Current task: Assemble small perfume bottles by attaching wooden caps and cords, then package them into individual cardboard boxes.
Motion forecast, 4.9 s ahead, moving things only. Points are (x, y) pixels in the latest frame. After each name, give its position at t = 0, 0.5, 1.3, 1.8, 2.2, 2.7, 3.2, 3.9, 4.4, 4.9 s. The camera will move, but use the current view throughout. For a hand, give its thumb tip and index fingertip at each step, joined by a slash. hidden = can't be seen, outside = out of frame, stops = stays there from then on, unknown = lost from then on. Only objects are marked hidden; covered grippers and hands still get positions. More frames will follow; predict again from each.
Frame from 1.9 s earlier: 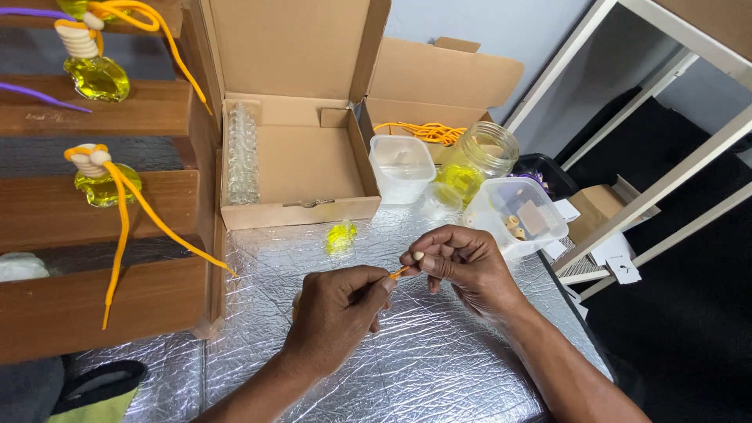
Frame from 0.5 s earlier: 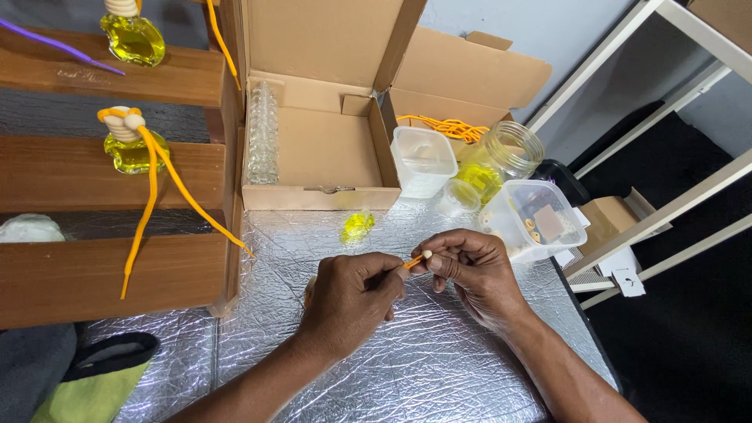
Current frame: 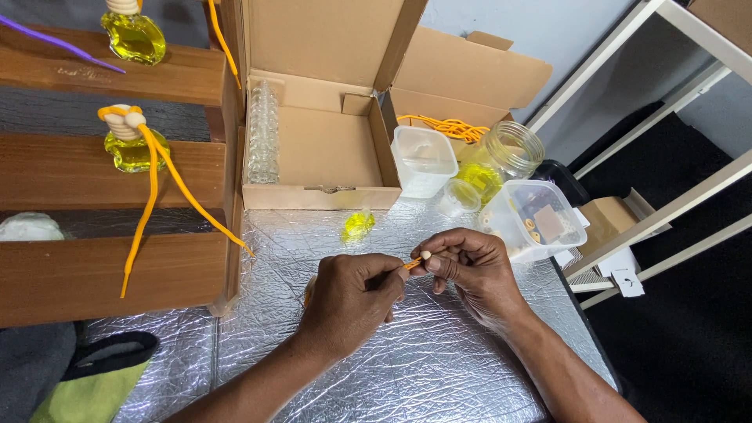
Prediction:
ribbed wooden cap: (309, 291) (309, 291) (309, 291) (309, 291) (309, 291) (311, 284) (312, 282) (317, 284) (377, 292) (377, 271)
orange cord: (412, 263) (410, 263) (408, 263) (408, 264) (408, 261) (405, 270) (408, 271) (409, 276) (473, 258) (514, 243)
small round wooden bead: (425, 255) (422, 258) (421, 261) (419, 261) (420, 259) (412, 269) (417, 269) (419, 275) (416, 277) (406, 267)
left hand: (405, 269)/(400, 304) (406, 266)/(405, 294) (404, 266)/(411, 281) (405, 268)/(411, 279) (403, 265)/(413, 279) (402, 271)/(398, 297) (416, 278)/(411, 283) (420, 282)/(418, 274) (415, 280)/(421, 279) (410, 277)/(413, 271)
right hand: (425, 262)/(423, 250) (422, 267)/(420, 255) (421, 268)/(417, 256) (420, 269)/(417, 256) (420, 266)/(417, 254) (414, 276)/(409, 265) (424, 272)/(421, 267) (427, 269)/(426, 277) (541, 228)/(531, 239) (630, 208)/(618, 219)

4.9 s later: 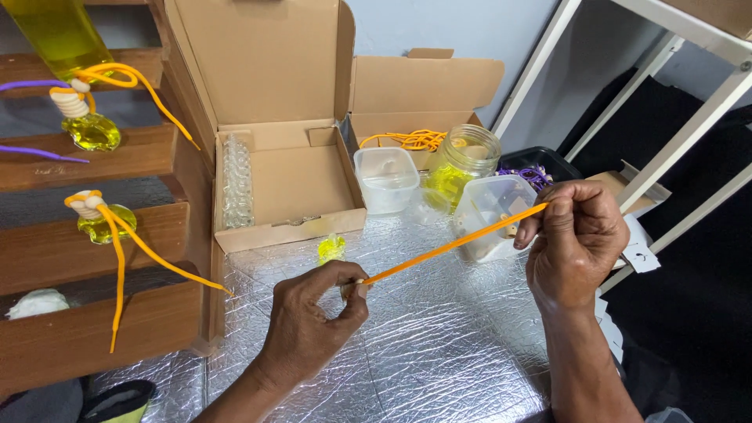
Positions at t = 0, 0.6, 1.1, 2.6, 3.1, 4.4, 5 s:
ribbed wooden cap: (349, 289) (358, 296) (365, 295) (365, 293) (366, 294) (353, 289) (360, 285)
orange cord: (456, 243) (400, 277) (368, 288) (407, 298) (405, 297) (370, 283) (383, 282)
small round wooden bead: (361, 282) (371, 288) (380, 285) (375, 293) (374, 293) (365, 283) (370, 284)
left hand: (366, 291)/(367, 286) (376, 301)/(373, 286) (386, 315)/(376, 281) (372, 307)/(364, 304) (378, 305)/(381, 275) (369, 288)/(370, 281) (372, 288)/(353, 228)
right hand: (559, 190)/(552, 203) (380, 286)/(373, 274) (384, 281)/(382, 288) (381, 299)/(381, 293) (379, 300)/(379, 296) (387, 289)/(399, 301) (364, 298)/(350, 272)

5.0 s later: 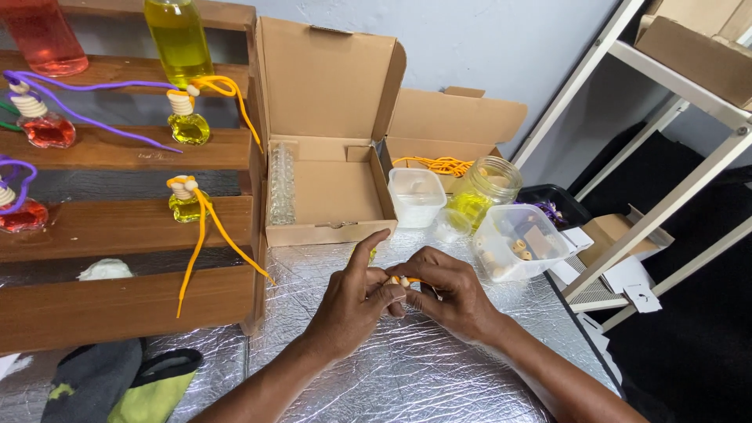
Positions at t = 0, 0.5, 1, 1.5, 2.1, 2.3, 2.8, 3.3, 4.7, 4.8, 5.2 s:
small glass bottle of yellow perfume: (371, 253) (365, 250) (364, 249) (379, 265) stops
ribbed wooden cap: (394, 283) (391, 218) (372, 238) (390, 258) stops
orange cord: (416, 282) (398, 216) (380, 236) (406, 254) (400, 254) (397, 254) (395, 253) (402, 248) (395, 255) stops
small round wooden bead: (404, 282) (402, 272) (401, 263) (399, 255) hidden hidden hidden hidden hidden hidden hidden
left hand: (407, 285)/(391, 232) (370, 262)/(358, 239) (362, 261)/(363, 243) (375, 273)/(380, 262) (376, 273)/(379, 266) (376, 274)/(378, 268) (375, 266)/(379, 267) (375, 262)/(382, 272) (376, 272)/(380, 265) stops
right hand: (398, 293)/(387, 270) (394, 227)/(385, 212) (379, 239)/(365, 225) (387, 264)/(392, 256) (387, 262)/(391, 259) (386, 262)/(395, 262) (384, 258)/(377, 250) (387, 257)/(374, 245) (383, 270)/(379, 245) (383, 266)/(383, 254) (382, 262)/(388, 257)

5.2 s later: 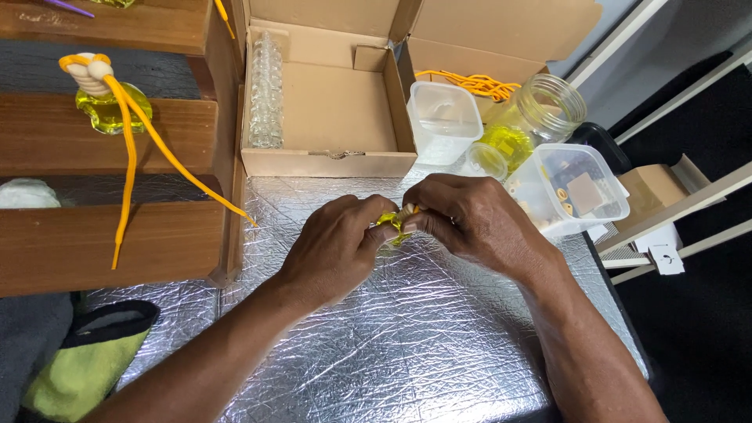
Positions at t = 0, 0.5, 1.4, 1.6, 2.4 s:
small glass bottle of yellow perfume: (391, 224) (383, 220) (371, 209) (379, 220) (404, 223)
ribbed wooden cap: (407, 213) (399, 215) (398, 205) (408, 209) (435, 221)
orange cord: (415, 210) (419, 205) (428, 195) (400, 204) (434, 204)
left hand: (388, 228)/(394, 217) (400, 229)/(389, 229) (380, 221)/(385, 198) (395, 222)/(404, 190) (399, 222)/(408, 200)
right hand: (398, 219)/(406, 213) (396, 221)/(416, 218) (417, 192)/(421, 197) (415, 193)/(418, 201) (447, 183)/(449, 191)

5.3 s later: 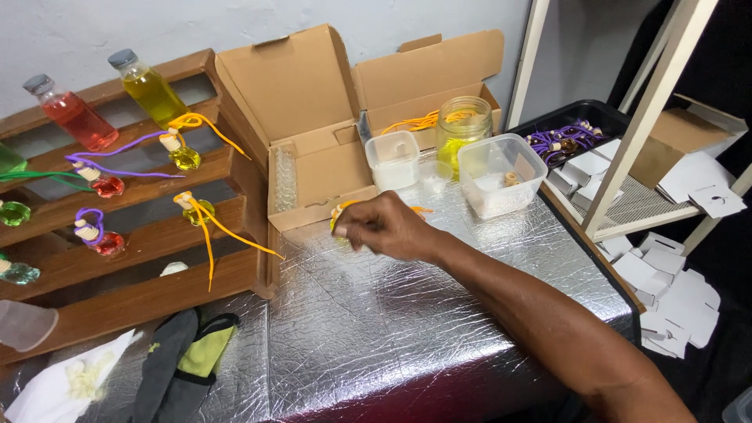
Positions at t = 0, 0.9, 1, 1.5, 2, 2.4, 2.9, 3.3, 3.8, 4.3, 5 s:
small folding cardboard box: hidden (327, 313) (327, 308) (332, 283) (363, 301) (355, 306) (355, 310) (352, 314) (348, 316) stops
right hand: (338, 235)/(334, 240) (333, 258)/(324, 259) (334, 259)/(329, 255) (347, 229)/(329, 207) (344, 246)/(332, 222) (340, 246)/(338, 247) (345, 255)/(333, 246) (344, 256)/(334, 251) (348, 255)/(333, 251) (358, 273)/(332, 265) (348, 257)/(337, 257)

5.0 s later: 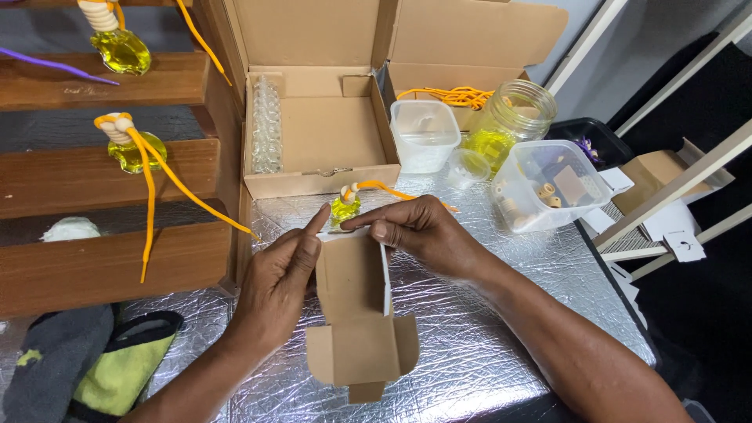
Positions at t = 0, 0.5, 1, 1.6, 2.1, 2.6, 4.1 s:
small glass bottle of yellow perfume: (344, 209) (344, 209) (340, 211) (345, 282) (342, 284) (345, 289) (343, 277)
ribbed wooden cap: (348, 194) (348, 194) (347, 200) (348, 258) (336, 251) (338, 266) (332, 257)
orange cord: (390, 190) (390, 190) (353, 196) (369, 248) (348, 241) (345, 246) (318, 242)
small round wooden bead: (355, 187) (355, 187) (355, 212) (354, 248) (339, 243) hidden hidden
small folding cardboard box: (356, 310) (365, 310) (367, 314) (371, 317) (370, 318) (371, 320) (366, 306)
left hand: (318, 241)/(327, 206) (328, 242)/(335, 230) (332, 245)/(338, 233) (332, 240)/(340, 231) (333, 243)/(342, 228) (341, 252)/(343, 234) (331, 243)/(331, 224)
right hand: (369, 231)/(345, 228) (365, 198)/(356, 177) (348, 199)/(347, 187) (350, 267)/(347, 242) (340, 257)/(340, 233) (341, 250)/(345, 242) (338, 242)/(334, 242)

